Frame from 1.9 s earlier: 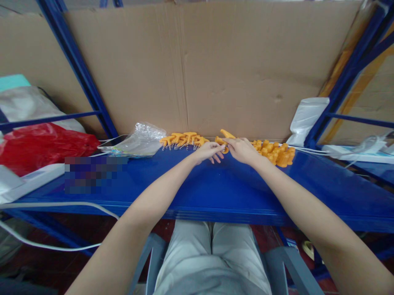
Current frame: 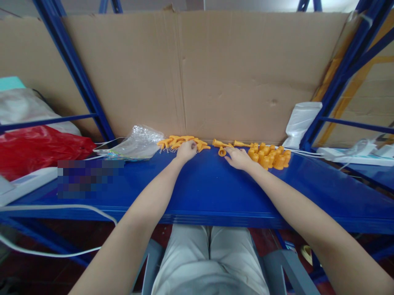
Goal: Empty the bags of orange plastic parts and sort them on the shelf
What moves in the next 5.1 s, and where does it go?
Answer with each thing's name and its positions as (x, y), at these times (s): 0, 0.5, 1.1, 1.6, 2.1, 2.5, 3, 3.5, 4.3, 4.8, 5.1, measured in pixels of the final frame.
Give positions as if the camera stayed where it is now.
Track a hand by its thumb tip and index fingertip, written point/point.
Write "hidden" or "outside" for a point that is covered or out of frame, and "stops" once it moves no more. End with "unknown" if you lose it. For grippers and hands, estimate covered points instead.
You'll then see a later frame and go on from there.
orange T-handle corkscrew: hidden hidden hidden hidden (208, 138) (211, 138) (212, 143) (207, 140) (206, 138) (211, 139) (216, 142)
orange flared plastic sleeve: (222, 152) (222, 152) (226, 153) (234, 146) (224, 143) (226, 146) (226, 145) (224, 143) (226, 139) (229, 146) (230, 152)
left hand: (194, 147)/(196, 148) (198, 151)/(201, 150) (209, 158)/(214, 154) (211, 156)/(214, 151) (207, 134)/(212, 143) (211, 140)/(211, 143) (214, 146)/(212, 146) (209, 143)/(207, 141) (209, 141)/(208, 138) (211, 142)/(210, 140) (214, 147)/(215, 144)
right hand: (225, 156)/(222, 150) (222, 158)/(218, 151) (225, 157)/(223, 153) (232, 142)/(233, 142) (224, 146)/(224, 142) (225, 149)/(220, 141) (230, 146)/(226, 143) (227, 138)/(227, 141) (231, 140)/(227, 137) (226, 143)/(226, 146) (225, 158)/(231, 161)

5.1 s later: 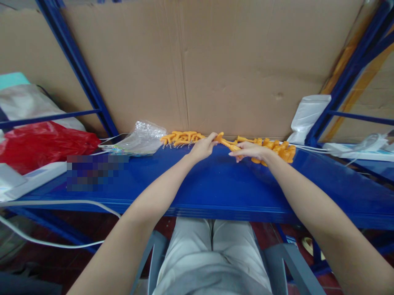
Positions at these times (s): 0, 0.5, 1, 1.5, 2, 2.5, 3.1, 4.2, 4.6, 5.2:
orange T-handle corkscrew: (219, 137) (220, 139) (219, 137) (215, 136) (217, 137) (218, 137) (215, 135) (215, 135) (215, 136) (208, 133)
orange flared plastic sleeve: (233, 147) (235, 144) (234, 143) (230, 144) (230, 145) (233, 146) (241, 149) (245, 149) (245, 149) hidden
left hand: (217, 143)/(218, 139) (219, 144)/(219, 143) (221, 141)/(219, 142) (214, 138)/(215, 140) (216, 138)/(217, 141) (217, 139)/(218, 142) (214, 137)/(215, 140) (216, 136)/(215, 141) (215, 136)/(215, 141) (208, 135)/(208, 138)
right hand: (228, 153)/(234, 156) (235, 148)/(235, 149) (238, 143)/(239, 142) (230, 147)/(228, 142) (228, 147)/(225, 145) (231, 149)/(232, 143) (239, 147)/(238, 144) (245, 151)/(243, 150) (243, 150)/(242, 149) (240, 149)/(241, 144)

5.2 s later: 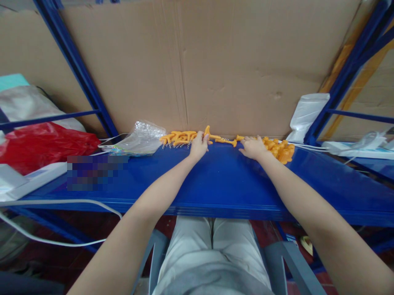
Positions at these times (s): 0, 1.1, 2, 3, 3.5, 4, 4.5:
orange T-handle corkscrew: (207, 133) (224, 138) (229, 132) (197, 135) (200, 135) stops
left hand: (207, 134)/(207, 138) (219, 141)/(218, 139) (220, 148)/(220, 150) (195, 143)/(194, 143) unknown
right hand: (240, 148)/(240, 143) (225, 146)/(221, 145) (227, 141)/(225, 134) (231, 144)/(228, 140) (244, 138)/(242, 137) stops

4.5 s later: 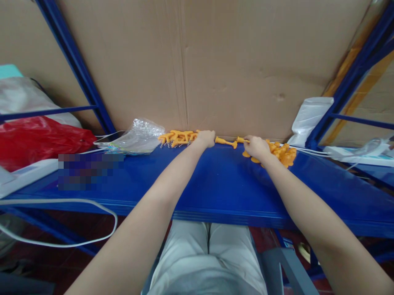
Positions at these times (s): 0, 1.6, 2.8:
orange flared plastic sleeve: (225, 142) (225, 143) (212, 134)
left hand: (212, 142)/(212, 137) (236, 151)/(232, 146) (204, 131)/(208, 132)
right hand: (246, 142)/(243, 141) (233, 121)/(230, 121) (218, 144)/(214, 136)

